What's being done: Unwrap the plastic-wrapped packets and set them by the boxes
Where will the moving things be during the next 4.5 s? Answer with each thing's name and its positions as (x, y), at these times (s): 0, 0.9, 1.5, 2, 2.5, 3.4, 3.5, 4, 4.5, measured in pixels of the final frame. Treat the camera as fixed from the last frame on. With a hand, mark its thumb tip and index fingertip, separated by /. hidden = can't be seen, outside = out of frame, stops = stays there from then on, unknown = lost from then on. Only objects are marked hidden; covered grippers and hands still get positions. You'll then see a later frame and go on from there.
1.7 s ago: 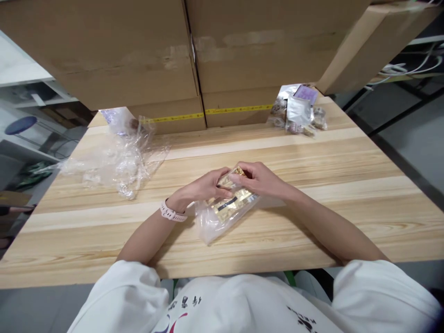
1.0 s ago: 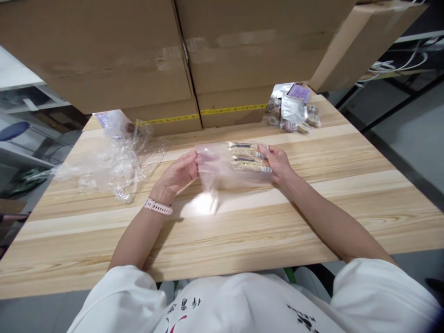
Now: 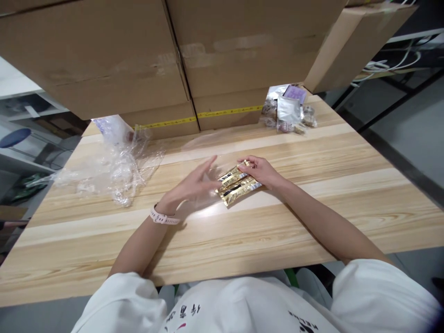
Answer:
bunch of gold sachets: (238, 183) (308, 136) (302, 119) (292, 120) (290, 119) (296, 107) (293, 100) (278, 93) (272, 94)
translucent plastic bag: (205, 157) (206, 180) (194, 169) (143, 161) (112, 164) stops
pile of silver and purple packets: (288, 108) (288, 108) (288, 108) (288, 108) (288, 108) (286, 97) (284, 94) (284, 90) (288, 88)
left hand: (220, 183)/(214, 154) (211, 180)/(212, 181) (197, 169)/(190, 174) (140, 183)/(136, 187) (121, 162)/(114, 162) (284, 127)/(282, 109) (278, 126)/(279, 107) (277, 116)/(280, 112) (274, 110)/(270, 104)
right hand: (235, 169)/(237, 163) (331, 126)/(328, 137) (294, 125)/(315, 113) (280, 129)/(298, 115) (280, 130)/(299, 115) (284, 114)/(309, 100) (282, 108)/(305, 96) (269, 97)/(285, 89) (272, 94)/(270, 91)

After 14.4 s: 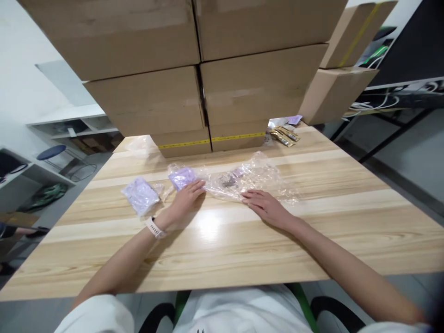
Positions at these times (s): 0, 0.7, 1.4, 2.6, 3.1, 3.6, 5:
clear cling film sheet: (251, 180) (257, 201) (260, 226) (262, 207) (264, 213) (286, 215) (271, 224)
small brown and pink packets: (231, 178) (231, 178) (242, 193) (255, 212) (255, 212) (257, 215) (251, 208)
left hand: (201, 198)/(208, 193) (233, 224)/(236, 218) (232, 233)/(238, 236) (225, 228)/(239, 227) (238, 239)/(240, 248) (247, 212)/(255, 210) unknown
right hand: (249, 203)/(240, 202) (265, 209)/(257, 198) (262, 200)/(265, 206) (302, 177)/(306, 175) (296, 194)/(287, 190) (308, 194)/(298, 183) (250, 218)/(239, 201)

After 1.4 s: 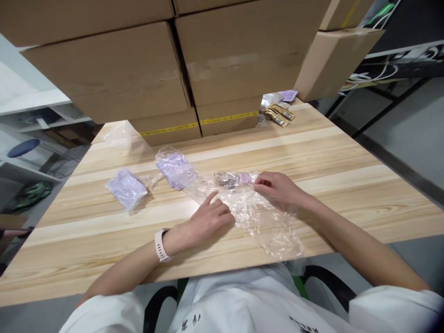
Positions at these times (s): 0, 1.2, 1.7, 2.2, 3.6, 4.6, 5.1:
clear cling film sheet: (253, 211) (255, 191) (257, 198) (279, 198) (264, 208) stops
small brown and pink packets: (234, 179) (248, 198) (248, 198) (249, 201) (243, 195) (238, 195) (267, 152)
left hand: (225, 220)/(231, 223) (218, 216)/(231, 214) (231, 226)/(234, 234) (240, 198)/(247, 196) unknown
right hand: (255, 185)/(258, 191) (295, 158)/(299, 156) (289, 177)/(280, 172) (303, 176)/(292, 165) (243, 204)/(231, 188) (245, 199)/(226, 188) unknown

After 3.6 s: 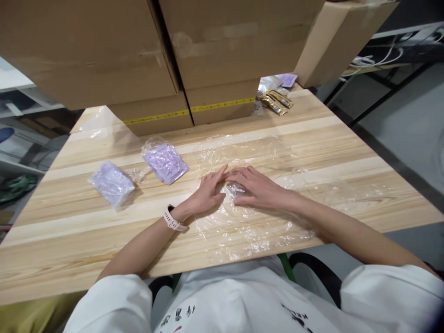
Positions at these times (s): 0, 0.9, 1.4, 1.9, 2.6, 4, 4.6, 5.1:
bunch of gold sachets: (277, 102) (277, 102) (277, 102) (277, 102) (277, 102) (277, 102) (277, 102) (269, 85)
clear cling film sheet: (260, 203) (260, 203) (260, 203) (260, 203) (250, 216) (66, 155) (84, 147) (84, 147)
small brown and pink packets: (236, 189) (231, 189) (262, 143) (288, 105) (288, 105) (288, 105) hidden hidden

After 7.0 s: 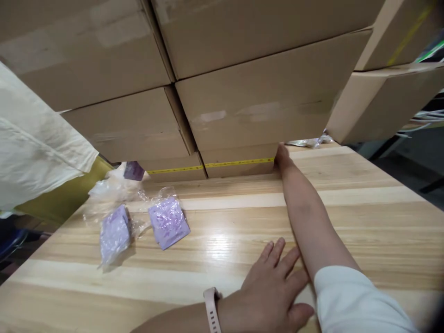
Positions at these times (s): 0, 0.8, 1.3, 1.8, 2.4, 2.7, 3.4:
plastic-wrapped purple packets: (169, 221) (169, 221) (193, 270) (167, 251) (171, 268) (182, 284) (198, 265)
left hand: (315, 316)/(317, 267) (270, 298)/(272, 267) (199, 317)/(200, 246) (164, 251)/(185, 242) (167, 244)/(189, 240) (170, 252)/(189, 251) (118, 248)/(119, 243)

